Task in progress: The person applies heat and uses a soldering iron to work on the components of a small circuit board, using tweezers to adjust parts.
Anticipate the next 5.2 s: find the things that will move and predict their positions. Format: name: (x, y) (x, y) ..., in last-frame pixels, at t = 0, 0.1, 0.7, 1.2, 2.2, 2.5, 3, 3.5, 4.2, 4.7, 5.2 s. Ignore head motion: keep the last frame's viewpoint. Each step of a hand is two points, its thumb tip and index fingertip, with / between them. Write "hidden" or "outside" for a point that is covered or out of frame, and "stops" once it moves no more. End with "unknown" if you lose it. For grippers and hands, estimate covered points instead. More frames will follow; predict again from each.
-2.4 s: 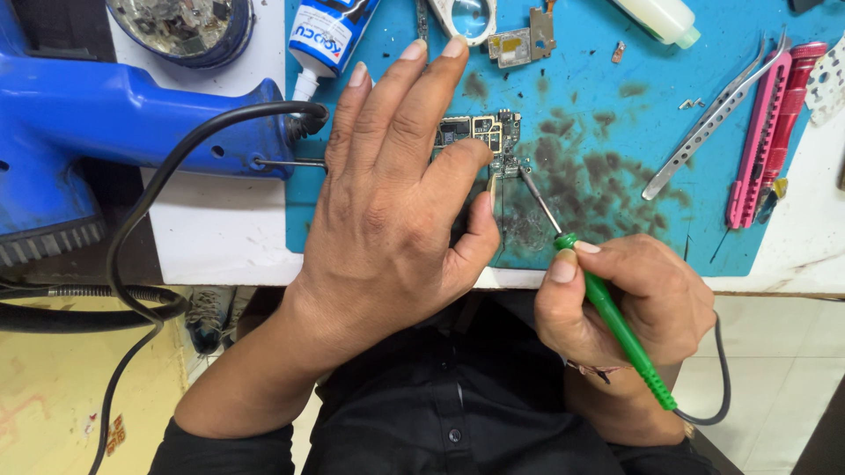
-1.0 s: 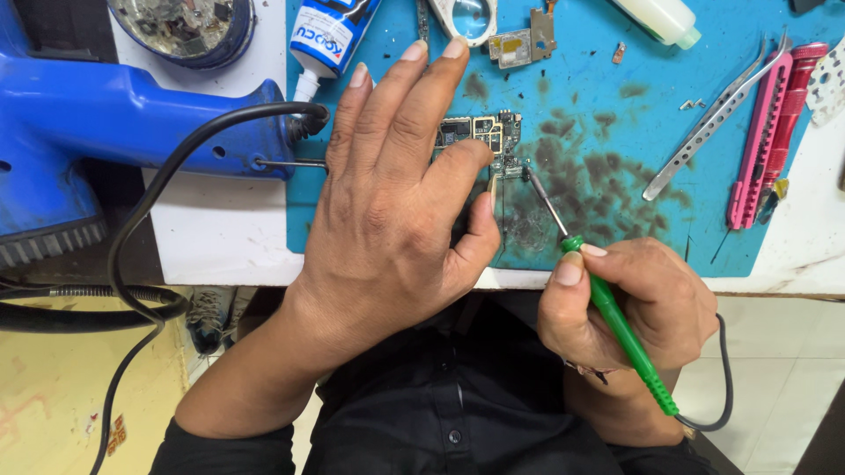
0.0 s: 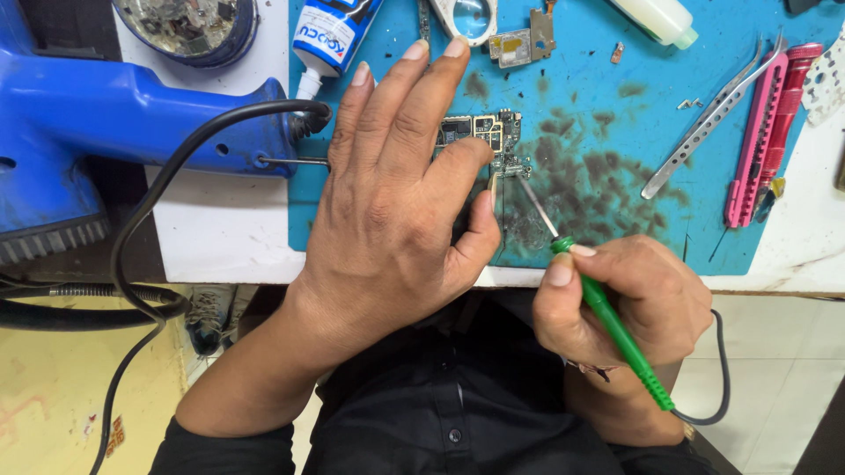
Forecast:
green soldering iron: (597, 301) (584, 301) (617, 287) (605, 293) (587, 289) (586, 289) (590, 289) (593, 284) (595, 286) (589, 283) (580, 287)
left hand: (485, 196)/(470, 167) (485, 194)/(470, 166) (478, 204)/(484, 125) (483, 202)/(458, 138) (481, 201)/(474, 183) stops
right hand: (561, 248)/(594, 257) (555, 251)/(590, 260) (589, 251)/(623, 251) (579, 254)/(609, 251) (558, 248)/(588, 246) (561, 244)/(593, 244) (560, 247)/(591, 246) (559, 247)/(590, 246) (559, 247)/(591, 247) (558, 250)/(588, 246) (552, 250)/(582, 247)

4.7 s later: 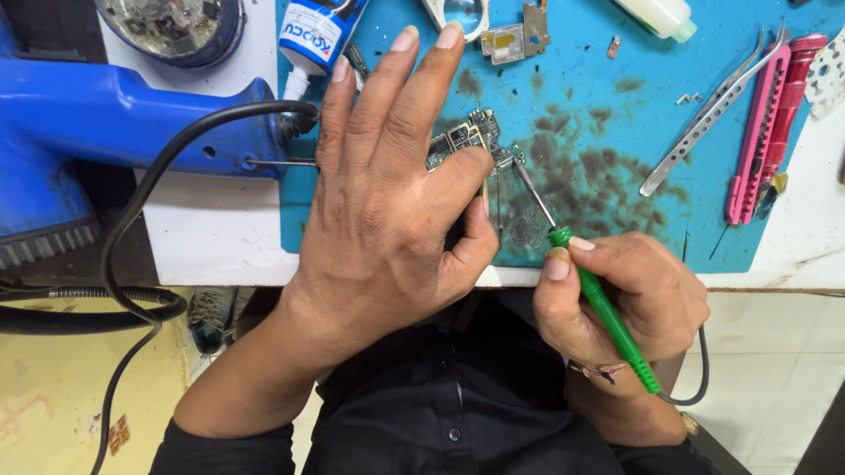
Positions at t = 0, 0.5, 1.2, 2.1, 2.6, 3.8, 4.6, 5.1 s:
green soldering iron: (588, 284) (578, 288) (581, 284) (571, 291) (575, 292) (592, 291) (765, 222) (754, 182)
right hand: (556, 250)/(586, 246) (550, 250)/(580, 248) (547, 249)/(580, 249) (544, 252)/(568, 252) (548, 253)/(573, 253) (565, 256)/(594, 255) (733, 195)/(755, 190) (733, 172)/(755, 154)

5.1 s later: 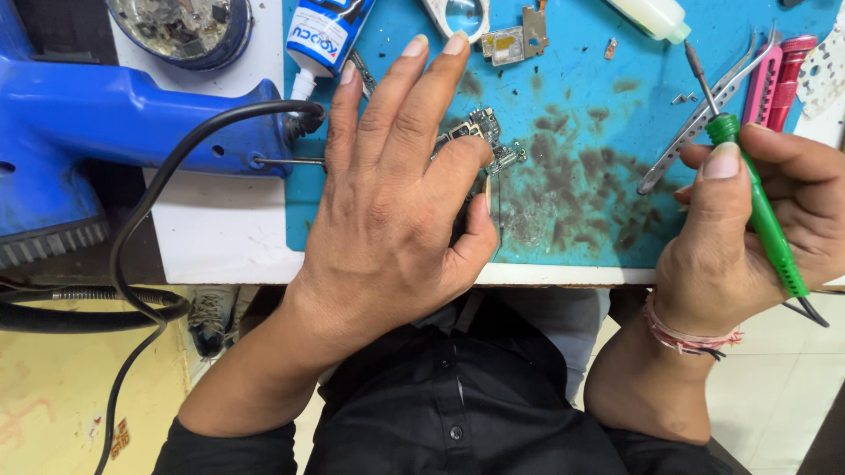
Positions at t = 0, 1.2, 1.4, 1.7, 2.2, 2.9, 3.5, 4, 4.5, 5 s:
green soldering iron: (747, 178) (740, 176) (740, 173) (755, 198) (601, 277) (596, 277) (590, 279) (586, 280) (601, 245) (786, 120)
curved metal tweezers: (704, 112) (704, 112) (704, 112) (704, 112) (704, 112) (704, 112) (704, 112) (704, 112) (704, 112) (721, 99)
left hand: (476, 196)/(470, 167) (477, 197)/(468, 167) (476, 198)/(467, 168) (476, 194)/(467, 168) (475, 192)/(467, 167) (476, 196)/(467, 168) (478, 196)/(469, 168) (478, 199)/(470, 167) (517, 232)/(494, 218) (521, 229)/(498, 225)
right hand: (727, 168)/(747, 151) (719, 164)/(740, 150) (715, 168)/(739, 145) (728, 176)/(753, 165) (575, 237)/(599, 241) (567, 239)/(592, 242) (566, 239)/(592, 245) (560, 241)/(588, 243) (587, 233)/(629, 220) (701, 146)/(745, 120)

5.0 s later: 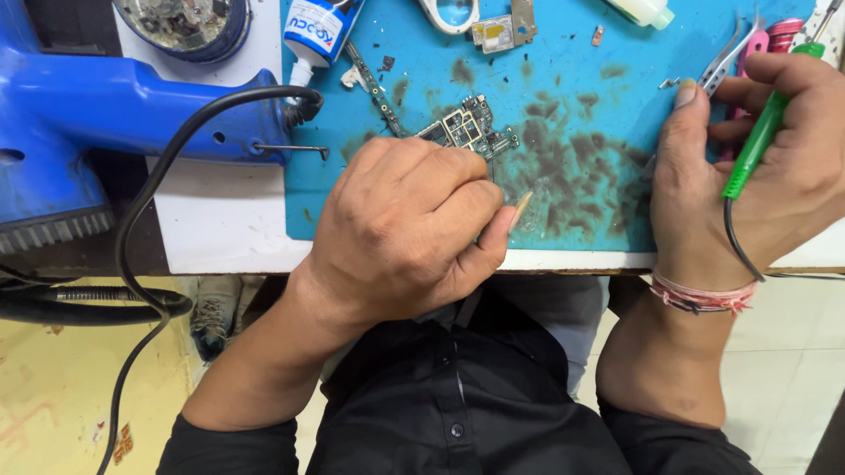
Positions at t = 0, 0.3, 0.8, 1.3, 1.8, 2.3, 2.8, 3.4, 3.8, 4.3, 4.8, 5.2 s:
green soldering iron: (782, 95) (810, 116) (776, 100) (772, 96) (760, 97) (769, 99) (727, 171) (613, 208) (615, 208) (763, 150) (586, 264) (572, 265)
curved metal tweezers: (713, 77) (729, 75) (706, 101) (711, 99) (705, 99) (708, 99) (654, 144) (560, 190) (562, 189) (670, 121) (648, 110) (648, 110)
left hand: (508, 210)/(485, 206) (507, 204)/(483, 193) (503, 198)/(481, 186) (505, 198)/(484, 186) (501, 197)/(480, 186) (503, 197)/(481, 185) (487, 198)/(482, 172) (483, 203)/(472, 178) (481, 203)/(471, 178) (478, 201)/(469, 178) (475, 195)/(462, 173) (473, 193)/(464, 171)
right hand: (696, 126)/(739, 97) (718, 132)/(760, 101) (704, 138)/(730, 114) (717, 135)/(727, 115) (713, 134)/(716, 112) (715, 132)/(721, 112) (681, 152)/(699, 151) (568, 195)/(580, 203) (573, 194)/(584, 207) (649, 173)/(678, 172) (565, 229)/(596, 225) (543, 231)/(575, 233)

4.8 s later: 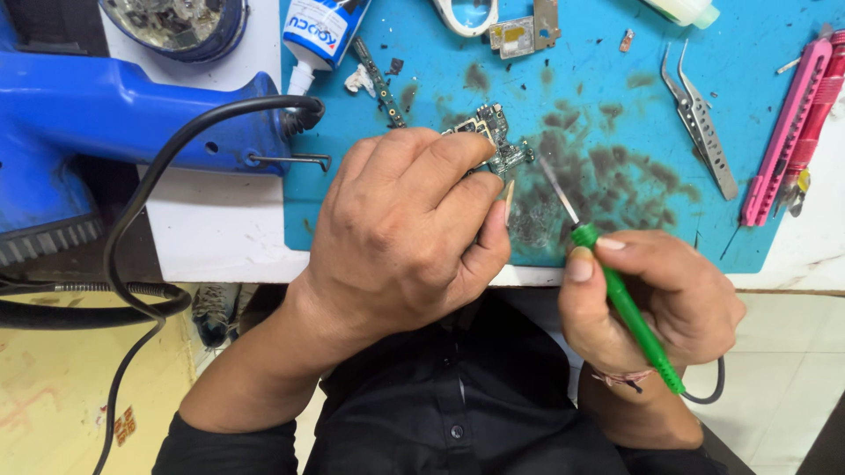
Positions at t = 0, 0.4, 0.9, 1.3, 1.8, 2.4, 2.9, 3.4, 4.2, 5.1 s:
green soldering iron: (611, 281) (598, 284) (594, 283) (592, 286) (587, 286) (594, 281) (594, 285) (593, 286) (591, 285) (633, 282)
right hand: (590, 241)/(624, 239) (568, 244)/(605, 250) (563, 244)/(598, 251) (560, 244)/(591, 247) (559, 245)/(587, 249) (561, 242)/(593, 250) (563, 246)/(594, 253) (561, 246)/(592, 254) (563, 242)/(596, 249) (597, 248)/(629, 248)

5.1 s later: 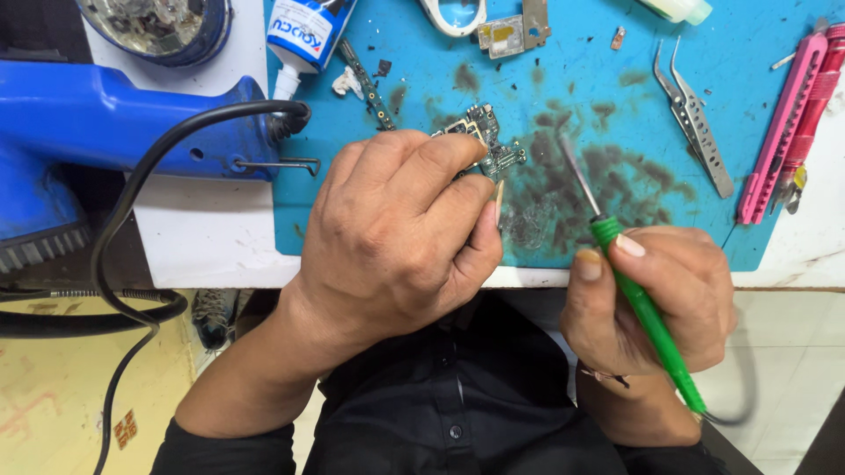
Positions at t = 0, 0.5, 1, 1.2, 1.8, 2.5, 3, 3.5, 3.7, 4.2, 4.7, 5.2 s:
green soldering iron: (630, 284) (602, 300) (603, 296) (600, 300) (605, 295) (597, 295) (600, 298) (597, 295) (593, 299) stops
right hand: (593, 249)/(625, 250) (565, 259)/(597, 253) (564, 257)/(598, 254) (562, 255)/(592, 254) (563, 254)/(596, 250) (560, 258)/(595, 255) (561, 255)/(594, 254) (561, 256)/(593, 252) (561, 258)/(594, 254) stops

